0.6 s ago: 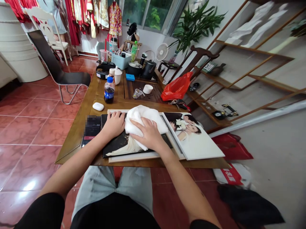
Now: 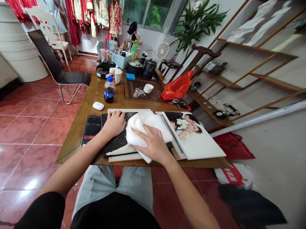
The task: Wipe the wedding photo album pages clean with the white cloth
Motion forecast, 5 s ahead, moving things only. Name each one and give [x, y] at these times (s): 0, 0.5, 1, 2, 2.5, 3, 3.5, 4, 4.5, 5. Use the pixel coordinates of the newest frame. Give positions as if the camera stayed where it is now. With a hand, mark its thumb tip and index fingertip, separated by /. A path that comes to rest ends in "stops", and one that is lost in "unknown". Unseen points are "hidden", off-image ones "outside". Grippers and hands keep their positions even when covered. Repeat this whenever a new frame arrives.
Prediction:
white cloth: [147, 132] [146, 119] [148, 120] [152, 122] [151, 117] [158, 132] [149, 140] [129, 143] [158, 141] [153, 135]
right hand: [132, 144]/[131, 129] [133, 125]/[133, 113] [134, 126]/[135, 115] [138, 127]/[139, 116] [138, 122]/[140, 111] [144, 140]/[145, 127] [135, 156]/[133, 139] [112, 175]/[109, 150] [145, 155]/[144, 139] [137, 144]/[138, 131]

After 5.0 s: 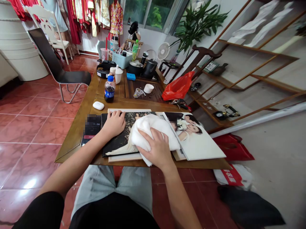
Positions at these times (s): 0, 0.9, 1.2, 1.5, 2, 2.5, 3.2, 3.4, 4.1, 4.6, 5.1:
white cloth: [153, 135] [156, 128] [145, 125] [151, 122] [146, 118] [150, 116] [158, 132] [160, 136] [149, 131] [146, 117] [143, 116]
right hand: [137, 144]/[138, 131] [141, 133]/[143, 121] [130, 132]/[132, 119] [137, 128]/[138, 115] [132, 123]/[134, 111] [136, 119]/[139, 108] [147, 140]/[147, 127] [149, 145]/[148, 132] [135, 138]/[136, 125] [131, 120]/[134, 110] [129, 122]/[130, 111]

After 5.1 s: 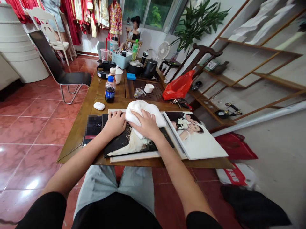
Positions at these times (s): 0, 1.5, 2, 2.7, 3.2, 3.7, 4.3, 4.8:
white cloth: [144, 116] [138, 140] [162, 139] [149, 134] [156, 130] [146, 123] [145, 119] [149, 119]
right hand: [130, 123]/[131, 112] [120, 162]/[120, 142] [149, 145]/[149, 133] [133, 144]/[134, 130] [140, 135]/[142, 123] [133, 130]/[133, 118] [136, 127]/[139, 113] [142, 125]/[141, 117]

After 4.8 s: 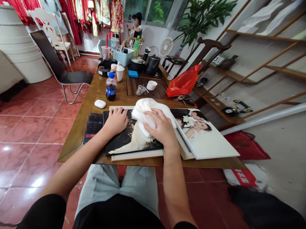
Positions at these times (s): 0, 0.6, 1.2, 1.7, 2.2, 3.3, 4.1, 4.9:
white cloth: [152, 116] [149, 116] [149, 119] [149, 126] [154, 127] [145, 131] [137, 138] [165, 137]
right hand: [145, 123]/[144, 114] [142, 124]/[141, 112] [143, 127]/[143, 118] [142, 132]/[142, 127] [148, 133]/[146, 129] [137, 142]/[134, 136] [120, 160]/[116, 143] [148, 148]/[146, 134]

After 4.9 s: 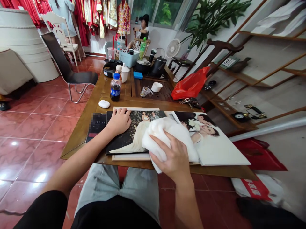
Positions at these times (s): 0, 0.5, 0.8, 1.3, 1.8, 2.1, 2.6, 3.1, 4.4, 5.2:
white cloth: [168, 140] [163, 128] [159, 119] [155, 116] [156, 122] [158, 131] [158, 134] [158, 131] [119, 113] [154, 120]
left hand: [129, 117]/[131, 112] [129, 117]/[130, 112] [129, 117]/[130, 112] [129, 117]/[130, 112] [129, 117]/[130, 112] [129, 117]/[130, 112] [128, 117]/[128, 112] [129, 133]/[127, 119] [131, 137]/[136, 133] [133, 136]/[136, 133]
right hand: [151, 150]/[149, 136] [148, 133]/[148, 120] [145, 124]/[146, 112] [140, 121]/[141, 108] [142, 130]/[141, 116] [143, 142]/[141, 127] [144, 144]/[142, 129] [140, 141]/[139, 125] [117, 124]/[109, 117] [147, 130]/[140, 119]

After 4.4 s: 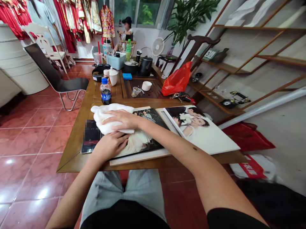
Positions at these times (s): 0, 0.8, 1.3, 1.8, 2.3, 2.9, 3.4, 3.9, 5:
white cloth: [112, 118] [146, 120] [156, 134] [157, 134] [157, 133] [148, 123] [150, 130] [148, 129] [151, 123]
left hand: [127, 140]/[131, 136] [128, 139]/[131, 136] [128, 121]/[125, 112] [129, 123]/[122, 114] [129, 122]/[116, 114] [124, 121]/[117, 116] [123, 120]/[117, 115] stops
right hand: [111, 130]/[102, 124] [141, 131]/[133, 121] [150, 149]/[141, 137] [152, 150]/[142, 138] [152, 149]/[142, 137] [136, 131]/[132, 120] [137, 142]/[133, 128] [134, 139]/[131, 126] [138, 132]/[136, 121]

